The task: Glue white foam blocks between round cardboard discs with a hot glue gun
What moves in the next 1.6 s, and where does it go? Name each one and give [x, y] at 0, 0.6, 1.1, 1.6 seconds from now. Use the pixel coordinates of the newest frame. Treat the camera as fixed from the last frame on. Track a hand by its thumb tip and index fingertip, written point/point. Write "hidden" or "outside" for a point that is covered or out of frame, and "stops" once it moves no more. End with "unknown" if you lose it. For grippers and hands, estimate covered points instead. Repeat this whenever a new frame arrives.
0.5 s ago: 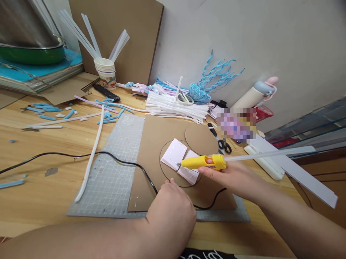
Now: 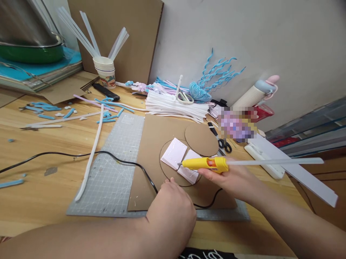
yellow hot glue gun: [210, 165] [211, 159] [212, 156] [215, 153]
right hand: [197, 168]/[196, 169] [201, 163]/[200, 161] [202, 160]/[199, 160] [205, 157]/[200, 156]

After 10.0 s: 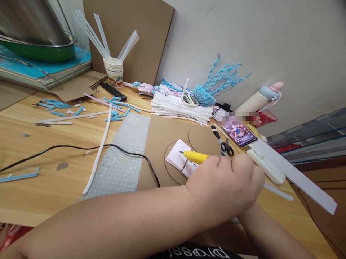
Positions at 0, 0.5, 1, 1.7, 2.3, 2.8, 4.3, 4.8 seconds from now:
yellow hot glue gun: [199, 158] [199, 159] [208, 161] [218, 146] [213, 147] [211, 147] [210, 143] [220, 141]
left hand: [249, 172]/[244, 182] [248, 176]/[241, 177] [287, 235]/[280, 228] [177, 190]/[175, 190] [172, 190]/[174, 189] [172, 189]/[173, 190] stops

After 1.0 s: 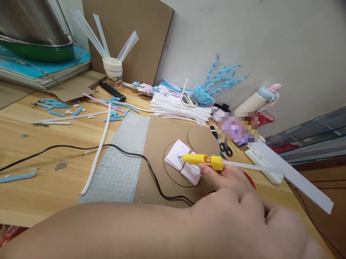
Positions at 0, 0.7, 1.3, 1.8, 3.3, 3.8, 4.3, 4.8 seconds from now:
yellow hot glue gun: [207, 161] [217, 146] [211, 147] [210, 147] [209, 143] [219, 141] [234, 174] [230, 174]
left hand: [285, 234]/[278, 227] [176, 190]/[174, 190] [171, 190]/[173, 189] [171, 189]/[173, 190] [171, 190]/[174, 191] [171, 189]/[173, 193] [189, 202]/[178, 204] [208, 204]/[200, 189]
right hand: [202, 161]/[200, 169] [210, 149]/[208, 161] [203, 145]/[210, 161] [201, 147]/[205, 158] [200, 144]/[208, 154] [206, 145]/[211, 152] [231, 165]/[217, 166] [234, 175]/[206, 164]

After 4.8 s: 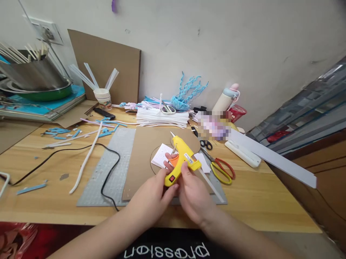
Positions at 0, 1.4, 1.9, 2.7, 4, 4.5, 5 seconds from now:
yellow hot glue gun: [182, 158] hidden [130, 144] [130, 140] stops
round cardboard disc: [188, 142] [184, 142] [190, 137] [175, 152] [187, 143] [177, 145] [175, 148]
right hand: [185, 158]/[172, 156] [184, 147]/[192, 135] [200, 131]/[201, 126] [191, 146]/[191, 139] [211, 147]/[193, 145] [197, 149]/[193, 141] [197, 153]/[195, 140]

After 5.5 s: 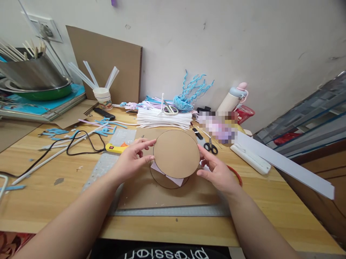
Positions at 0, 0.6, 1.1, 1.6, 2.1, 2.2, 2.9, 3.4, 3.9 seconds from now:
round cardboard disc: [177, 153] [176, 156] [174, 163] [174, 158] [181, 167] [180, 163] [179, 158] [174, 161] [173, 162]
left hand: [155, 155]/[158, 141] [154, 156]/[158, 143] [154, 161]/[158, 151] [153, 158]/[157, 146] [154, 155]/[155, 155] [154, 154]/[156, 153] [157, 164]/[156, 135] [159, 172]/[160, 140] [157, 173]/[160, 144]
right hand: [196, 170]/[197, 144] [193, 171]/[196, 147] [189, 177]/[190, 156] [190, 174]/[193, 150] [203, 167]/[203, 153] [206, 164]/[201, 151] [202, 172]/[204, 142] [191, 175]/[195, 145] [189, 178]/[191, 148]

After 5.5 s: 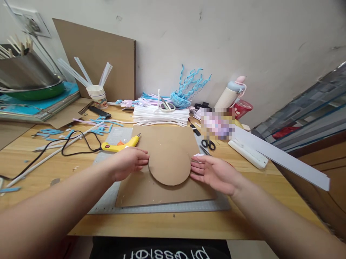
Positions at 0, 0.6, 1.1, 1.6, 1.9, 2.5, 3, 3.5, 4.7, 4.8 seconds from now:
round cardboard disc: [169, 163] [171, 136] [172, 137] [171, 142] [170, 144] [171, 157] [172, 147] [177, 147] [173, 142] [174, 143]
round cardboard disc: hidden [171, 152] [172, 153] [171, 155] [171, 154] [172, 166] [173, 156] stops
white foam block: hidden [159, 140] [157, 142] [156, 147] [157, 148] [151, 158] hidden hidden hidden hidden
white foam block: hidden hidden hidden hidden hidden [178, 163] [177, 150] [179, 151] [177, 146] [178, 148]
right hand: [196, 156]/[192, 158] [185, 151]/[186, 144] [183, 151]/[184, 143] [181, 156]/[183, 149] [180, 158]/[182, 151] [183, 168]/[184, 157] [177, 163]/[177, 153] [175, 166]/[176, 149] [174, 167]/[176, 149] [173, 165]/[173, 152]

